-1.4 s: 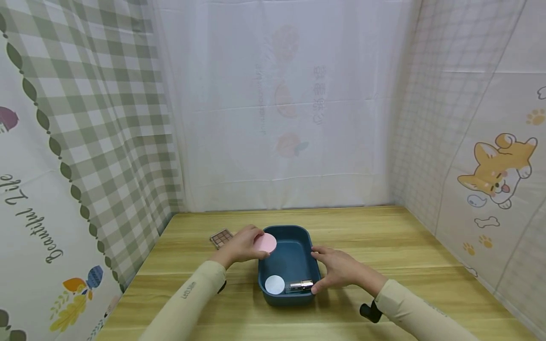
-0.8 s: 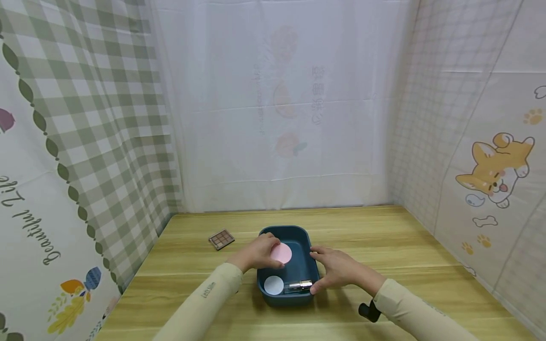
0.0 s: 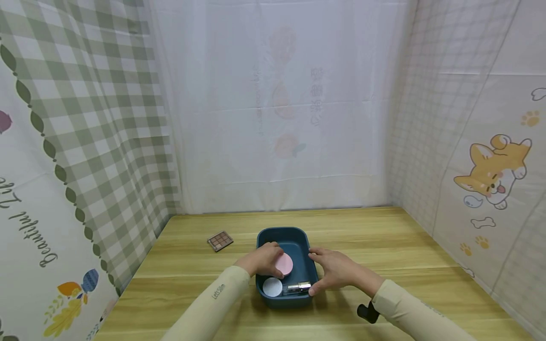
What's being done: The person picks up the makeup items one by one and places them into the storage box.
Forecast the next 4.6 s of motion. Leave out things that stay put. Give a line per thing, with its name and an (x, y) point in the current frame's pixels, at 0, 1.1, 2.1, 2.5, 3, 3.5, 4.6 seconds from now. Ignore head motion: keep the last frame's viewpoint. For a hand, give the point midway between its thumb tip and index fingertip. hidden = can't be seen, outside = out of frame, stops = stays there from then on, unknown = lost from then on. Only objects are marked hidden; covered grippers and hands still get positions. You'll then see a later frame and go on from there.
left hand: (289, 269) (290, 269) (276, 251) (258, 245) (231, 241) (221, 241) (221, 241)
right hand: (314, 275) (314, 262) (314, 248) stops

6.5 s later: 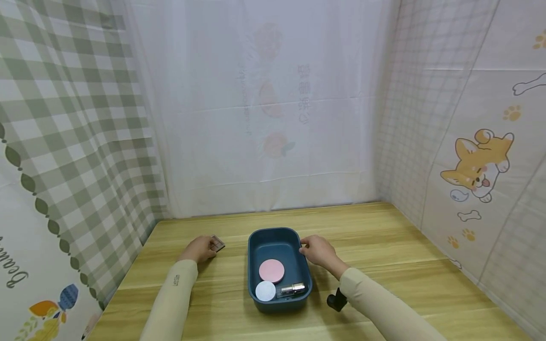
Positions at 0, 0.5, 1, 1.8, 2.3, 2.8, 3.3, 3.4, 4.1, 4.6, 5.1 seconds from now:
brown eyeshadow palette: (214, 244) (213, 244) (215, 234) (234, 229) (247, 228) (258, 232) (268, 238) (269, 238) (280, 244) (284, 247) (286, 252)
left hand: (219, 253) (214, 252) (217, 238) (238, 233) (251, 234) (262, 236) (271, 243) (273, 244) (285, 250) (287, 256) (289, 258)

